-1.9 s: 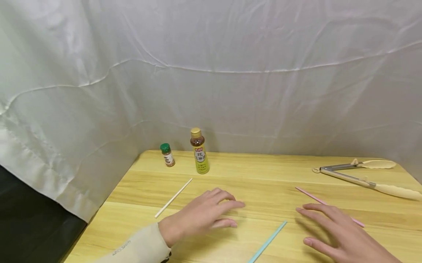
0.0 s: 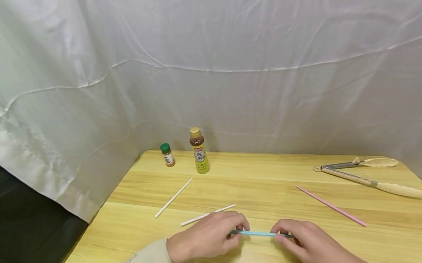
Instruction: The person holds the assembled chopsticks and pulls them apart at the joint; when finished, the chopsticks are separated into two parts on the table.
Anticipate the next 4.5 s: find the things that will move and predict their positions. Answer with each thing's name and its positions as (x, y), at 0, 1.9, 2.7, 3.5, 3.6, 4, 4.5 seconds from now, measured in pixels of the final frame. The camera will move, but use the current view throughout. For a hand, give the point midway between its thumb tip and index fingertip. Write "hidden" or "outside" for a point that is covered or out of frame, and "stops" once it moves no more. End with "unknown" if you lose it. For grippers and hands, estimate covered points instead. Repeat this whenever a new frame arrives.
blue chopstick handle half: (247, 233) (238, 215) (221, 231) (235, 243) stops
blue chopstick tip half: (277, 235) (289, 220) (313, 243) (290, 249) stops
left hand: (248, 235) (234, 214) (228, 233) (239, 245) stops
right hand: (275, 236) (299, 222) (307, 244) (286, 249) (286, 250) (286, 249) (300, 233)

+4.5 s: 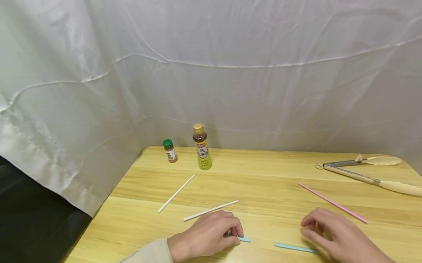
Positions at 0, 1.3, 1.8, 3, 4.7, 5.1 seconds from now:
pink chopstick tip half: (315, 193) (312, 193) (288, 201) (249, 220) (243, 212) (211, 199)
pink chopstick handle half: (349, 213) (338, 207) (318, 211) (281, 223) (293, 216) (343, 215)
left hand: (242, 241) (242, 241) (241, 222) (255, 223) (244, 213) (220, 202)
right hand: (303, 230) (339, 208) (316, 212) (275, 223) (303, 219) (336, 216)

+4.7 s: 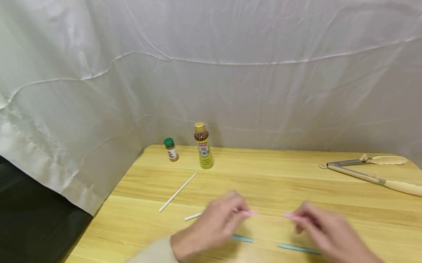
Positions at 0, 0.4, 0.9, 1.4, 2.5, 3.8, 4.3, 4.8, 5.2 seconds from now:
pink chopstick tip half: (245, 213) (212, 199) (216, 201) (225, 210) (224, 245) hidden hidden hidden hidden
pink chopstick handle half: (297, 218) (348, 217) (340, 218) (314, 214) (264, 220) (249, 223) (255, 223) stops
left hand: (246, 214) (221, 202) (227, 204) (236, 212) (239, 227) outside (258, 247) (250, 227) (252, 226)
right hand: (307, 220) (340, 217) (328, 217) (305, 215) (262, 222) (250, 223) (256, 220) (269, 250) outside

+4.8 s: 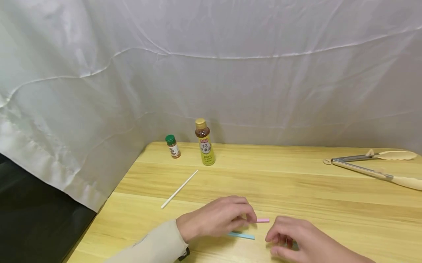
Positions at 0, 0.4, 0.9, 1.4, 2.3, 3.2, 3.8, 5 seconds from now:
pink chopstick tip half: hidden hidden hidden (296, 243) (295, 235) stops
pink chopstick handle half: (258, 221) (256, 220) (247, 219) (246, 224) (238, 226) stops
white chopstick handle half: hidden hidden hidden hidden hidden (209, 208) (204, 210) (247, 216)
white chopstick tip half: (231, 201) (231, 201) (231, 201) (231, 201) (231, 201) (228, 203) (226, 204) (269, 220)
left hand: (252, 224) (253, 224) (250, 221) (248, 223) (243, 226) (211, 207) (205, 211) (249, 215)
right hand: (270, 248) outside outside (297, 243) (294, 234) unknown

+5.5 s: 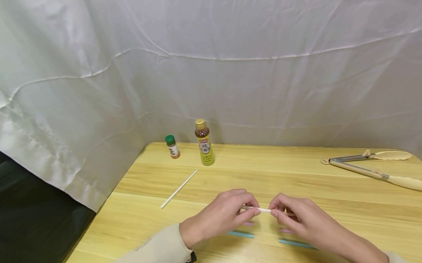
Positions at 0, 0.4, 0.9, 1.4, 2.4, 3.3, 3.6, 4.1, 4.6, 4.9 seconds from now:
white chopstick handle half: (252, 208) (253, 206) (255, 209) (210, 184) (235, 208) (241, 213) (241, 214) (237, 213) stops
white chopstick tip half: (278, 212) (278, 209) (277, 212) (332, 197) (295, 216) (290, 221) (290, 221) (294, 222) stops
left hand: (260, 211) (260, 210) (260, 213) (217, 187) (239, 210) (244, 216) (244, 216) (222, 200) (178, 193) (174, 197)
right hand: (272, 214) (277, 214) (279, 216) (329, 201) (292, 217) (290, 222) stops

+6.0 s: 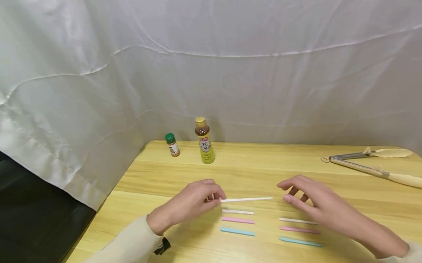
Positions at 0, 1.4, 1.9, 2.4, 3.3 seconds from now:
white chopstick handle half: (228, 200) (257, 198) (224, 179) (230, 188) (243, 201)
white chopstick tip half: (257, 199) (285, 204) (328, 191) (312, 199) (290, 209)
left hand: (223, 201) (265, 203) (235, 184) (234, 190) (245, 203)
right hand: (282, 193) (283, 207) (325, 196) (311, 201) (288, 209)

